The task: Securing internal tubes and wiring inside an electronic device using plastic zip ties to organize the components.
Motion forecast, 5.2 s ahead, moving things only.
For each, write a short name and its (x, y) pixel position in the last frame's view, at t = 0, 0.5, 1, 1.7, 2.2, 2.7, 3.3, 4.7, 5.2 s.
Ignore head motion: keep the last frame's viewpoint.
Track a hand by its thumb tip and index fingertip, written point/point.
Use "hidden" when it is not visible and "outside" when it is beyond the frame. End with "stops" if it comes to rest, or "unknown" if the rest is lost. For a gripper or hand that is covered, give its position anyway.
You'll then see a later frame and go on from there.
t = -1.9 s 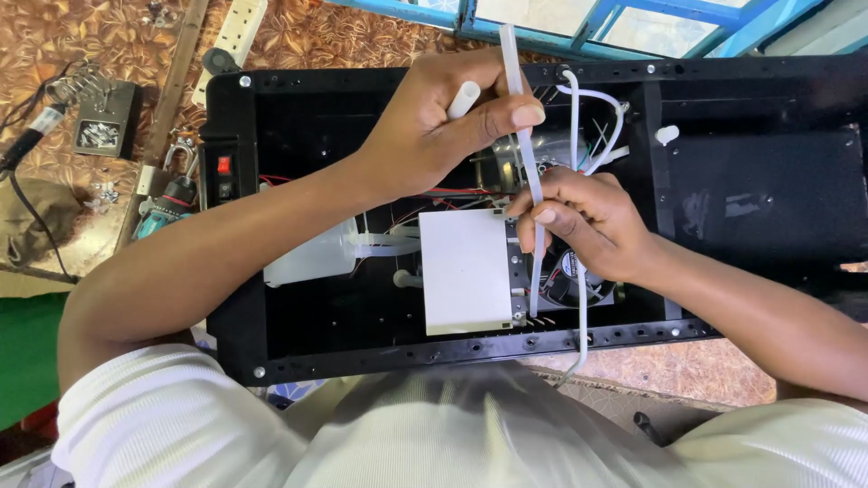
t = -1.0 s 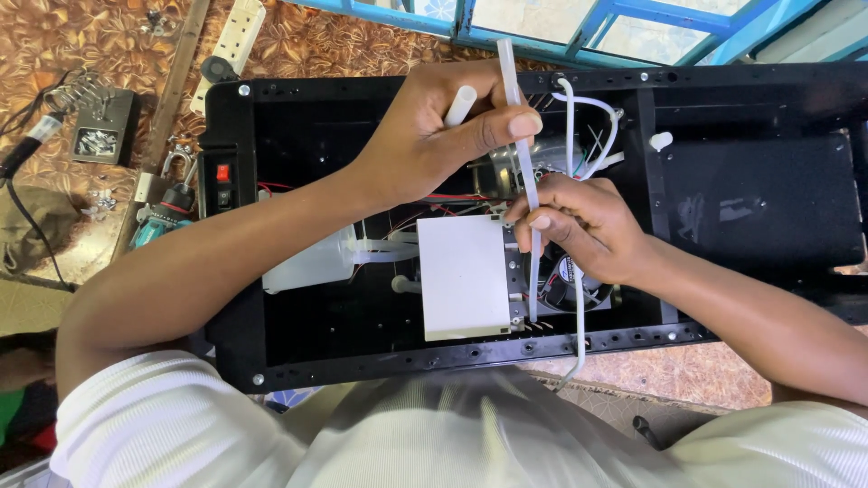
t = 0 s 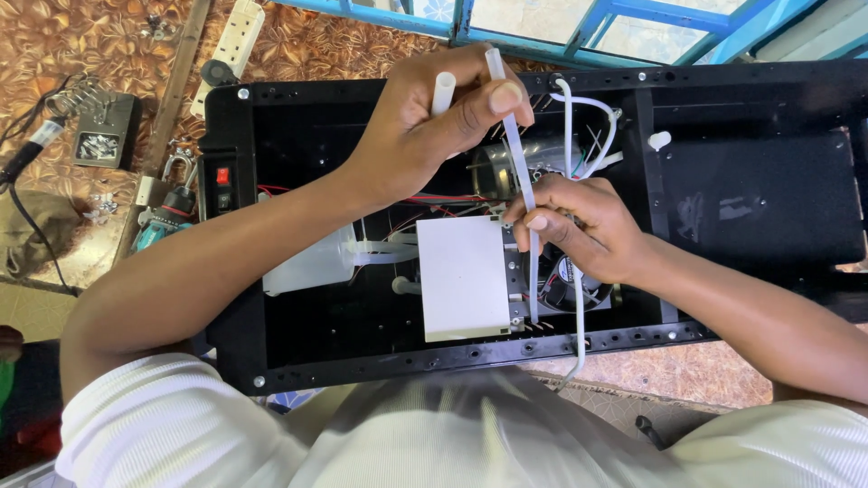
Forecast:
long thin translucent tube: (525, 182) (526, 181) (545, 163) (535, 173) (534, 171) (536, 166) (573, 239) (619, 201) (616, 197)
short wide translucent tube: (442, 99) (438, 99) (404, 69) (411, 83) (409, 79) (409, 76) (482, 155) (500, 163) (499, 159)
left hand: (510, 94)/(529, 123) (510, 97)/(529, 125) (489, 62)/(473, 77) (492, 83)/(474, 105) (495, 83)/(466, 106) (493, 84)/(499, 100) (544, 165)/(508, 169) (543, 178)/(520, 184) (541, 178)/(541, 163)
right hand: (537, 220)/(508, 218) (539, 215)/(507, 216) (557, 201)/(523, 210) (553, 207)/(520, 222) (551, 206)/(517, 219) (551, 207)/(515, 208) (545, 191)/(544, 180) (570, 169)/(564, 157) (564, 165)/(557, 152)

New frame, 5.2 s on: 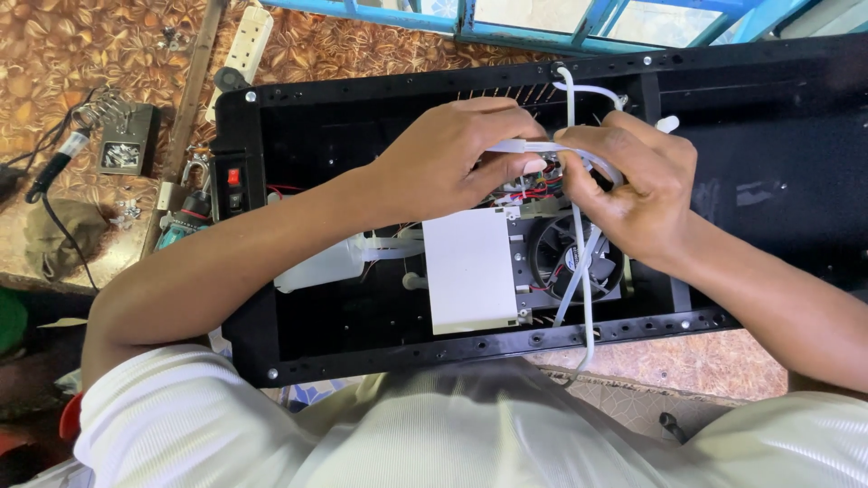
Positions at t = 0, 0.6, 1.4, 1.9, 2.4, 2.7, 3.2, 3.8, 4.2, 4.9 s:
long thin translucent tube: (616, 180) (598, 230) (593, 232) (592, 232) (593, 233) (596, 234) (601, 233) (603, 233) (604, 234) (611, 232)
short wide translucent tube: (496, 146) (488, 146) (523, 138) (526, 142) (525, 143) (496, 141) (496, 140) (488, 127) (486, 134) (493, 133)
left hand: (537, 163)/(539, 149) (538, 146)/(522, 154) (518, 134)/(526, 150) (523, 136)/(528, 153) (529, 142)/(523, 150) (526, 144)/(525, 150) (528, 151)/(532, 146) (529, 132)/(538, 132) (535, 134)/(544, 144) (538, 146)/(541, 138)
right hand: (562, 150)/(556, 138) (544, 153)/(544, 137) (551, 152)/(552, 131) (556, 153)/(551, 136) (553, 151)/(549, 140) (553, 153)/(549, 151) (546, 150)/(556, 168) (548, 148)/(552, 132) (560, 140)/(565, 138) (547, 153)/(552, 146)

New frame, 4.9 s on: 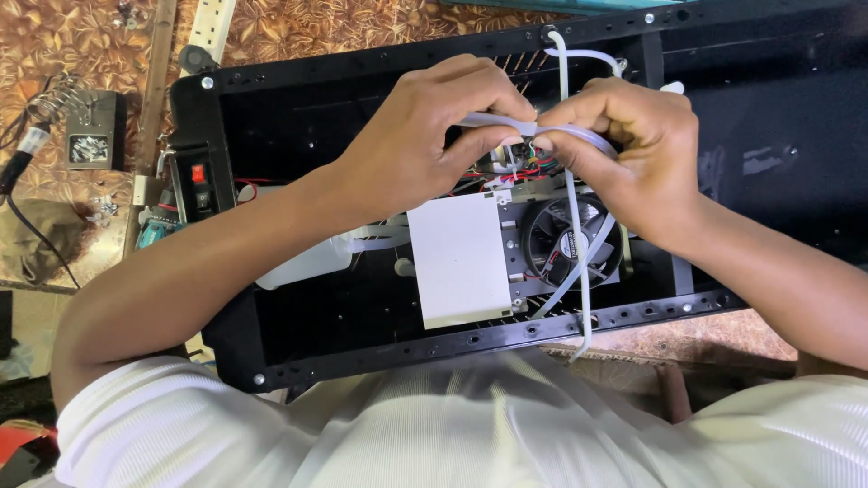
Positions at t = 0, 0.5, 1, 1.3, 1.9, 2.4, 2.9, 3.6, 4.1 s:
short wide translucent tube: (472, 119) (521, 120) (525, 133) (477, 128) (469, 120) (465, 135) (471, 135) (487, 131) (497, 116)
left hand: (522, 133)/(527, 122) (510, 115)/(533, 126) (516, 124)/(528, 131) (517, 131)/(530, 131) (522, 128)/(523, 121) (510, 136)/(520, 145) (526, 143)/(522, 143) (520, 139)/(519, 136) (518, 122)/(521, 110)
right hand: (536, 136)/(541, 128) (549, 123)/(563, 103) (539, 138)/(553, 115) (535, 154)/(549, 130) (548, 137)/(556, 110) (544, 137)/(565, 119) (545, 146)/(556, 126) (538, 147)/(551, 148) (541, 136)/(555, 107)

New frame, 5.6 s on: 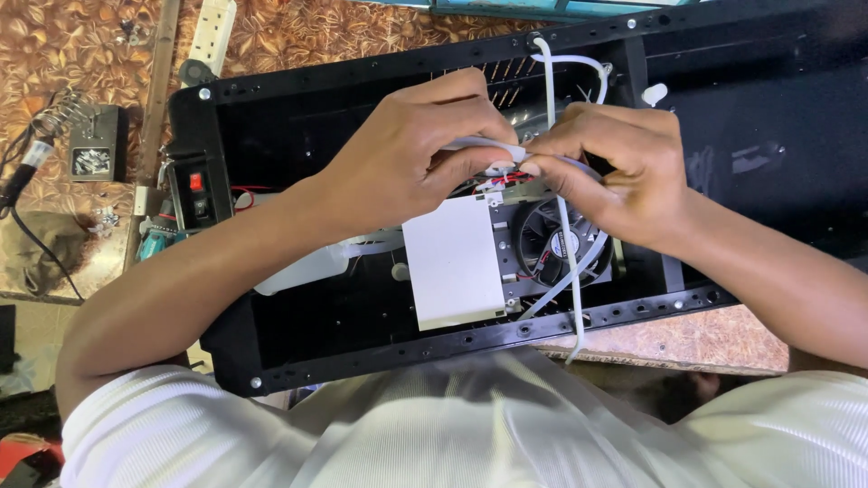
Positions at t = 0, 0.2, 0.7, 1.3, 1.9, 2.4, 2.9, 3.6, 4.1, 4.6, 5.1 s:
long thin translucent tube: (601, 237) (605, 228) (589, 228) (593, 227) (589, 230) (592, 216) (580, 229) (597, 208) (582, 223) (581, 226) (579, 238)
short wide translucent tube: (464, 142) (482, 143) (512, 131) (468, 137) (511, 141) (459, 132) (509, 144) (461, 124) (509, 139) (507, 140) (496, 149)
left hand: (506, 152)/(512, 155) (507, 149)/(508, 147) (501, 126)/(497, 150) (509, 148)/(508, 145) (504, 132)/(504, 152) (503, 135)/(507, 133) (502, 130)/(500, 147) (500, 133)/(504, 120) (504, 148)/(490, 164) (495, 145)/(486, 156) (502, 157)/(495, 162)
right hand: (530, 165)/(528, 157) (524, 162)/(534, 167) (531, 143)/(546, 127) (526, 155)/(528, 148) (528, 145)/(542, 125) (528, 148)/(525, 138) (530, 155)/(544, 129) (522, 144)/(530, 101) (551, 114)/(541, 123) (527, 152)/(529, 123) (526, 158)/(526, 139)

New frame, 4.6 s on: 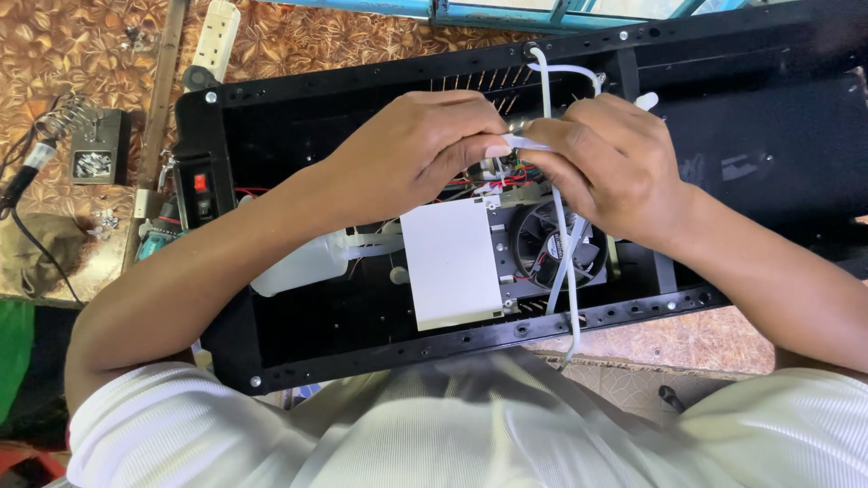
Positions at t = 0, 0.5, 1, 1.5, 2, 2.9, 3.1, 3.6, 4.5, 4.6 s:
long thin translucent tube: (579, 225) (577, 237) (586, 238) (589, 218) (578, 237) (593, 216) (591, 207) (580, 234) (582, 243) (588, 216)
short wide translucent tube: (509, 141) (497, 150) (493, 153) (491, 146) (497, 165) (490, 146) (500, 146) (502, 146) (473, 148) (494, 151)
left hand: (498, 145)/(488, 158) (504, 158)/(496, 163) (504, 165)/(500, 159) (504, 161)/(492, 152) (502, 155)/(463, 194) (498, 155)/(510, 148) (495, 150)/(499, 141) (504, 140)/(489, 177) (496, 154)/(505, 151) (496, 159)/(495, 152)
right hand: (527, 154)/(529, 127) (527, 159)/(526, 141) (526, 160)/(518, 162) (516, 148)/(532, 181) (550, 141)/(533, 146) (519, 152)/(516, 169) (524, 150)/(520, 173) (522, 157)/(532, 132) (526, 152)/(531, 178) (520, 144)/(519, 188)

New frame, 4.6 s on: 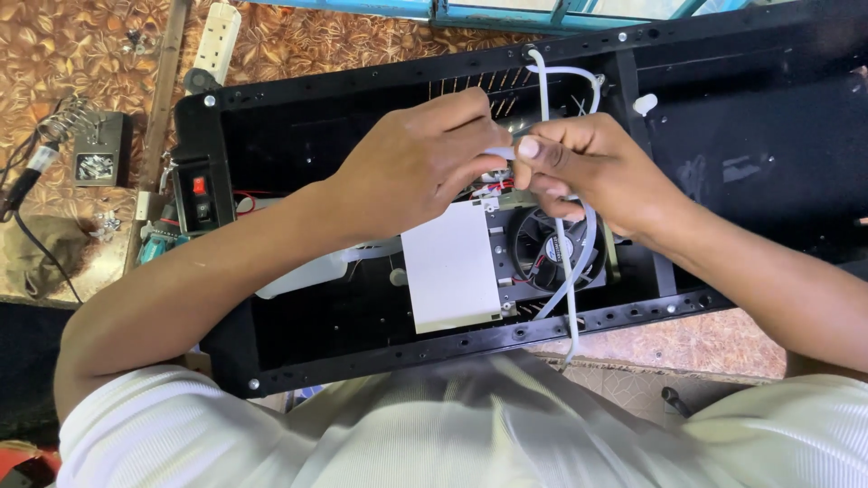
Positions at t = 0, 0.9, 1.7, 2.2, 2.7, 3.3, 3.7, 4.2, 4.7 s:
long thin translucent tube: (590, 217) (571, 234) (580, 220) (610, 190) (592, 166) (581, 238) (595, 209) (579, 171) (574, 238)
short wide translucent tube: (495, 152) (505, 153) (497, 146) (502, 104) (466, 93) (455, 135) (449, 123) (443, 95) (453, 111)
left hand: (497, 160)/(496, 153) (506, 155)/(499, 172) (497, 154)/(501, 144) (449, 62)/(491, 61) (491, 121)/(507, 87) (518, 161)/(525, 138) (513, 155)/(518, 137) (496, 120)/(501, 107) (511, 150)/(519, 130)
right hand: (521, 145)/(521, 189) (522, 157)/(529, 142) (521, 136)/(538, 174) (590, 88)/(595, 80) (541, 126)/(564, 114) (543, 160)/(546, 144) (538, 143)/(529, 175) (525, 144)/(547, 122) (539, 152)/(542, 143)

